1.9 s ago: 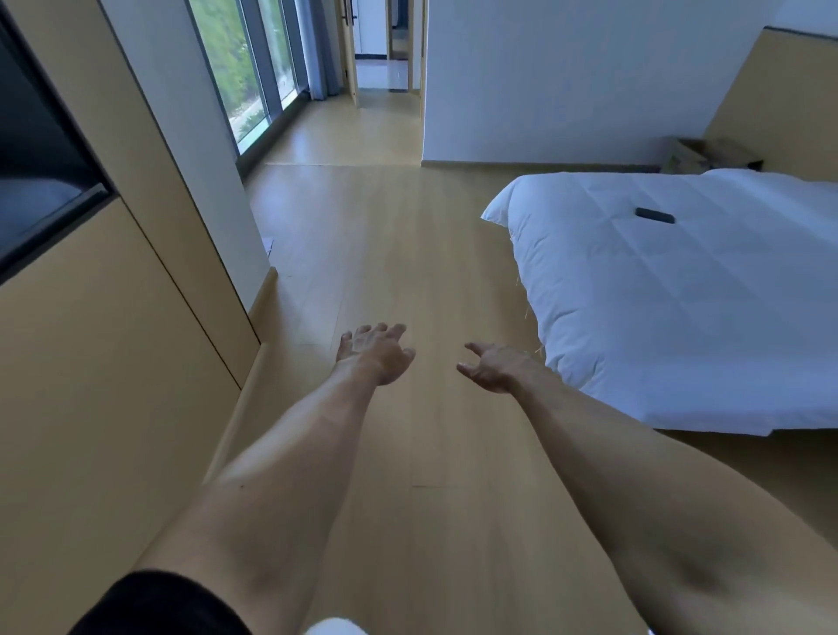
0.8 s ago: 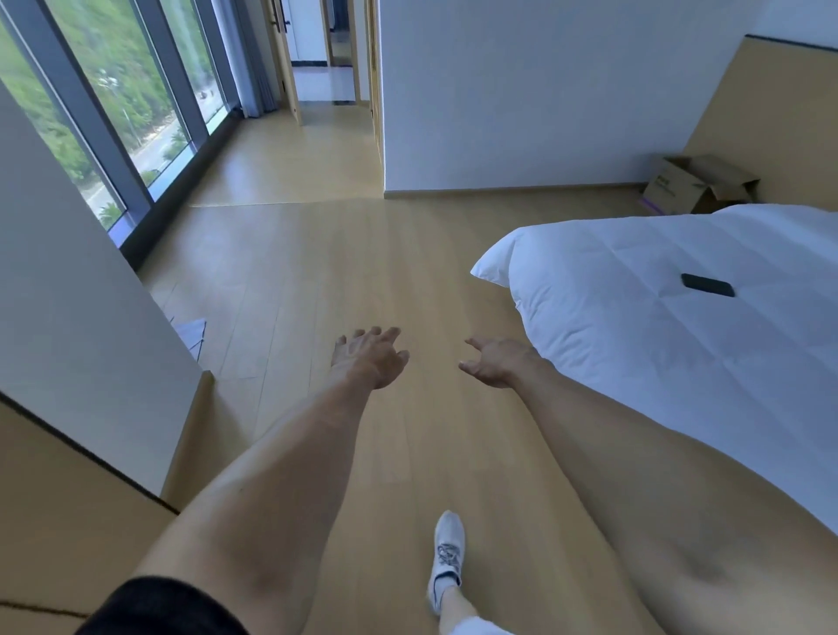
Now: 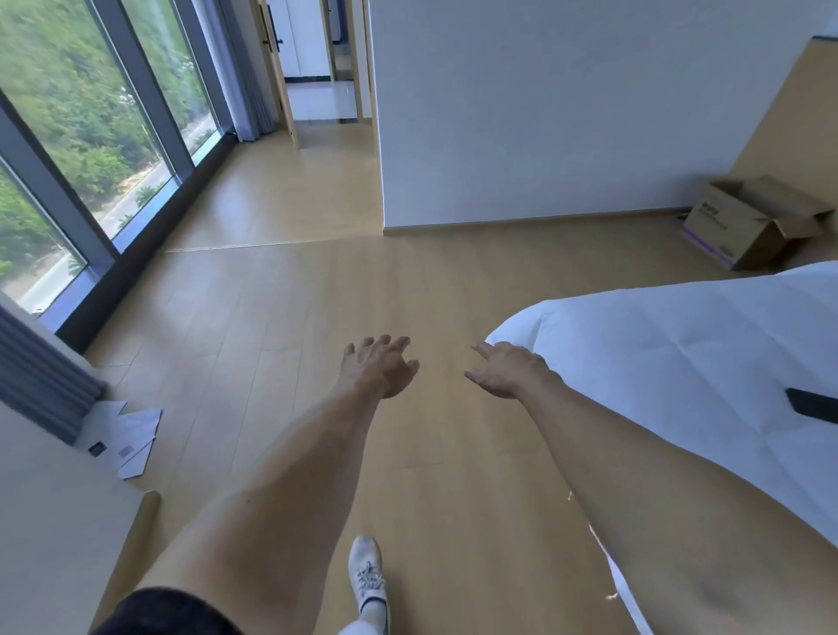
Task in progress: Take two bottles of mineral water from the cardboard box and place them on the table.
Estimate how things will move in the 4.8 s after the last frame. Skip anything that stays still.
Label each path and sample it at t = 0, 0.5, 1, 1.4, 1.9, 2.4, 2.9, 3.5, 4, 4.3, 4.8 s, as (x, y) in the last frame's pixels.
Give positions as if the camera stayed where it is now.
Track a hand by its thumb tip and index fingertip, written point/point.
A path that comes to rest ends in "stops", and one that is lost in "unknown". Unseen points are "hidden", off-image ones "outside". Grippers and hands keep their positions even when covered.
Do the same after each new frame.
left hand: (414, 358)/(405, 338) (428, 245)/(424, 236) (447, 193)/(446, 187) (472, 150)/(470, 147) (526, 136)/(528, 134) (568, 122)/(574, 121) (625, 123)/(629, 123) (685, 123)/(691, 123) (721, 114)/(724, 116) (737, 117)/(744, 119) (778, 133)/(779, 135)
right hand: (467, 367)/(475, 343) (460, 250)/(469, 242) (470, 198)/(479, 195) (489, 158)/(498, 158) (541, 145)/(551, 146) (583, 131)/(596, 132) (639, 133)/(649, 137) (701, 127)/(712, 131) (743, 114)/(753, 119) (757, 120)/(765, 126) (794, 138)/(801, 144)

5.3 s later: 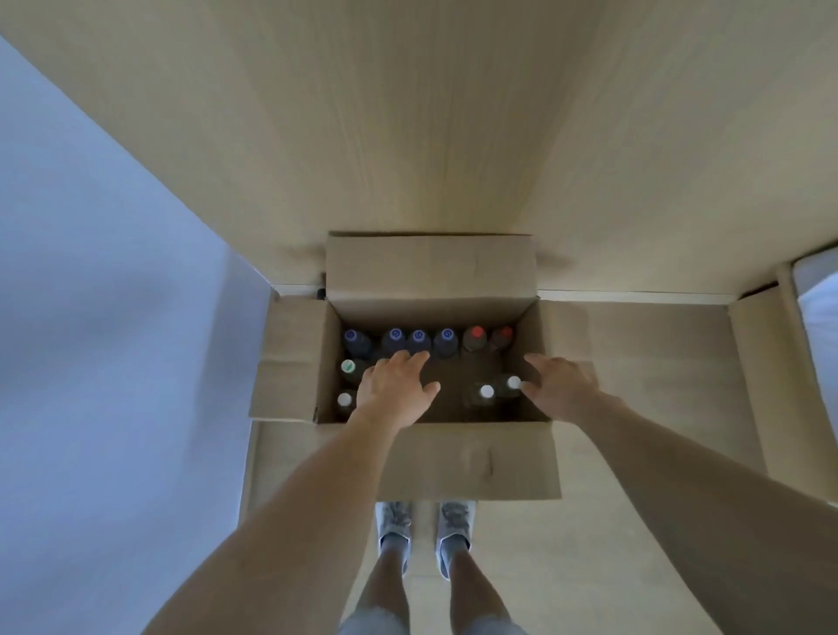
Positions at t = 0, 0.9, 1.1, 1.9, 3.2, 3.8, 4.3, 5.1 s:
white-capped water bottle with red and white label: (482, 395) (477, 394) (480, 396) (465, 388) (443, 344) (439, 291) (513, 238) outside
white-capped water bottle with red and white label: (508, 388) (500, 384) (501, 385) (495, 386) (472, 352) (481, 306) (573, 263) outside
left hand: (437, 380)/(423, 350) (468, 407)/(466, 375) (473, 412)/(475, 383) (461, 398)/(461, 382) (446, 345)/(446, 330) (449, 288)/(444, 276) (540, 248)/(515, 221) outside
right hand: (519, 377)/(527, 352) (500, 377)/(499, 369) (498, 376)/(501, 373) (499, 386)/(496, 374) (478, 343)/(472, 327) (468, 271)/(469, 269) (562, 229)/(565, 225) outside

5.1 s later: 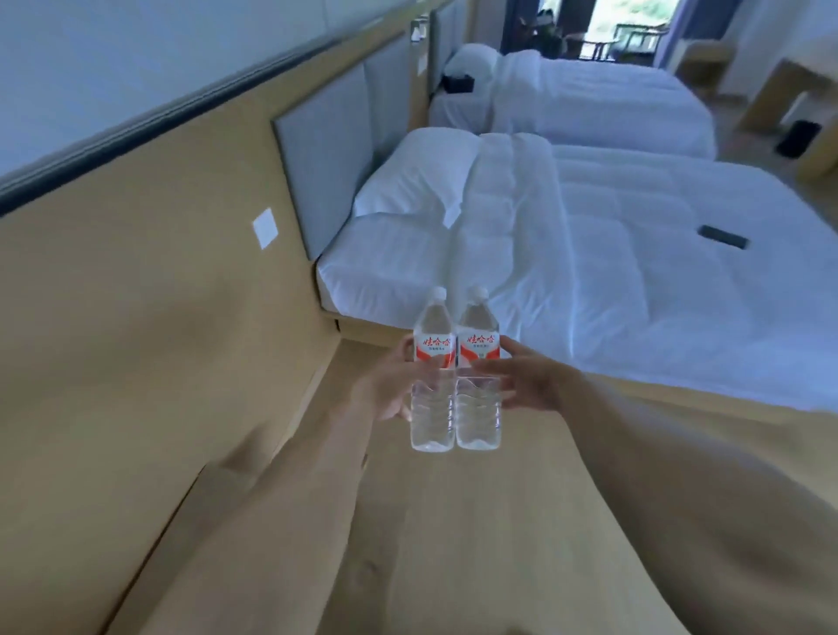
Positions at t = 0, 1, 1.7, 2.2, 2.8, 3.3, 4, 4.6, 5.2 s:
white-capped water bottle with red and white label: (433, 373) outside outside outside outside outside outside outside outside
white-capped water bottle with red and white label: (478, 372) outside outside outside outside outside outside outside outside
left hand: (450, 365)/(435, 344) outside outside outside outside outside outside outside outside
right hand: (470, 373)/(471, 349) outside outside outside outside outside outside outside outside

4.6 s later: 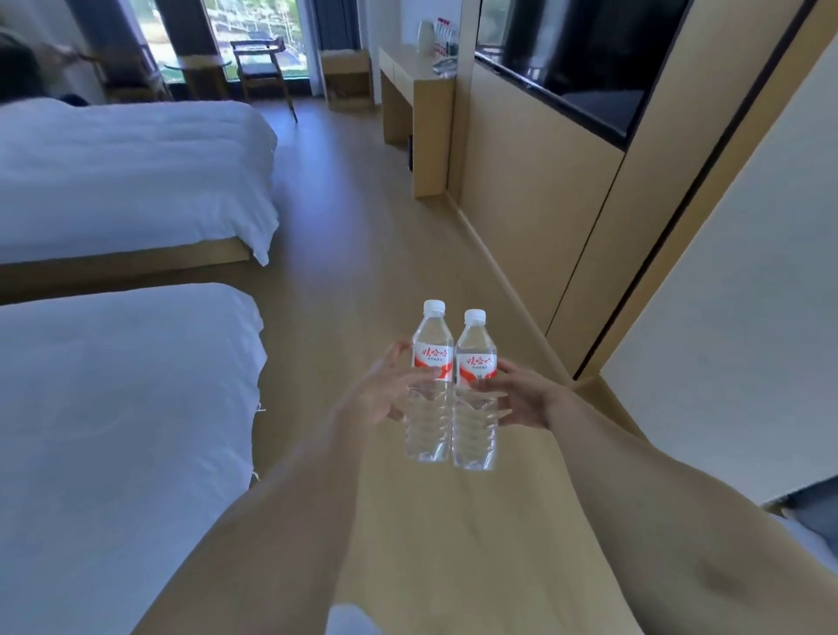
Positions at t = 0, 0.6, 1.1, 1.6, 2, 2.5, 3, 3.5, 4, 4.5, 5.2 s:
white-capped water bottle with red and white label: (431, 382) (352, 260) (338, 191) (339, 132) (331, 117) (314, 94) (319, 85) (331, 68) (346, 55) (365, 40) (401, 35)
white-capped water bottle with red and white label: (475, 391) (394, 263) (372, 193) (368, 139) (353, 118) (335, 97) (335, 87) (347, 71) (358, 59) (377, 46) (410, 40)
left hand: (445, 375)/(428, 353) (360, 249)/(352, 243) (344, 185)/(337, 178) (345, 124)/(337, 121) (334, 111)/(329, 107) (318, 88)/(315, 88) (323, 79)/(319, 80) (334, 60)/(331, 64) (348, 48)/(347, 50) (367, 36)/(368, 36) (401, 32)/(404, 30)
right hand: (469, 391)/(466, 369) (387, 260)/(391, 253) (367, 190)/(370, 187) (363, 135)/(365, 135) (349, 113)/(352, 114) (332, 93)/(336, 95) (332, 84)/(335, 86) (344, 68)/(347, 70) (355, 56)/(359, 59) (373, 43)/(378, 44) (407, 38)/(413, 39)

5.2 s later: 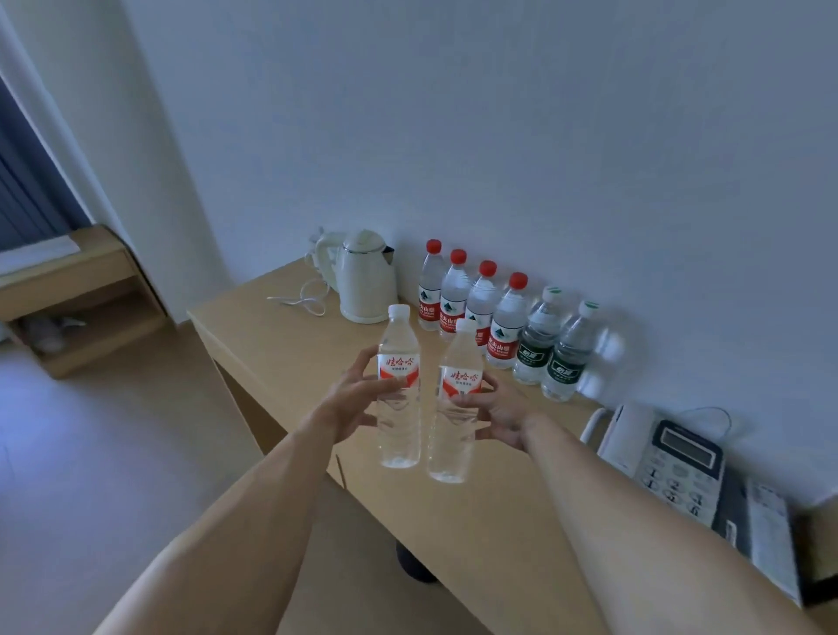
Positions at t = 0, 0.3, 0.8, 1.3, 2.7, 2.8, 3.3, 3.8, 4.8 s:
white-capped water bottle with red and white label: (399, 389) (379, 315) (341, 255) (353, 255) (358, 239) stops
white-capped water bottle with red and white label: (457, 403) (423, 337) (363, 265) (363, 253) (353, 235) (356, 235) (361, 230) stops
left hand: (407, 388)/(395, 353) (409, 351)/(405, 318) (387, 317)/(400, 298) (388, 318)/(403, 295) (404, 293)/(419, 266) stops
right hand: (448, 409)/(453, 379) (440, 374)/(455, 343) (415, 340)/(449, 318) (417, 332)/(449, 306) (425, 314)/(445, 295) (428, 312)/(447, 292) (430, 303)/(448, 285) stops

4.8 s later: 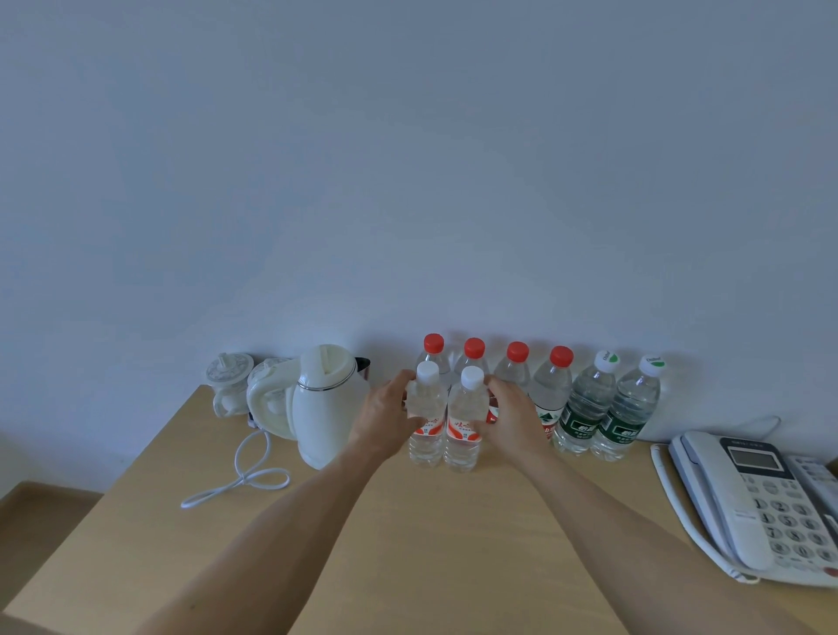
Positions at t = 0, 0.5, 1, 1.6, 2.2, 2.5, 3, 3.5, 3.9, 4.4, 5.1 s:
white-capped water bottle with red and white label: (427, 415) (451, 425) (451, 425) (451, 425) hidden hidden hidden hidden hidden hidden hidden
white-capped water bottle with red and white label: (466, 419) (496, 424) (496, 424) (496, 424) hidden hidden hidden hidden hidden hidden hidden
left hand: (421, 423)/(419, 383) (399, 362)/(397, 337) (490, 308)/(477, 283) (688, 361)/(678, 330) outside unknown
right hand: (470, 425)/(475, 385) (502, 397)/(492, 365) (557, 336)/(563, 317) (802, 414)/(822, 406) unknown

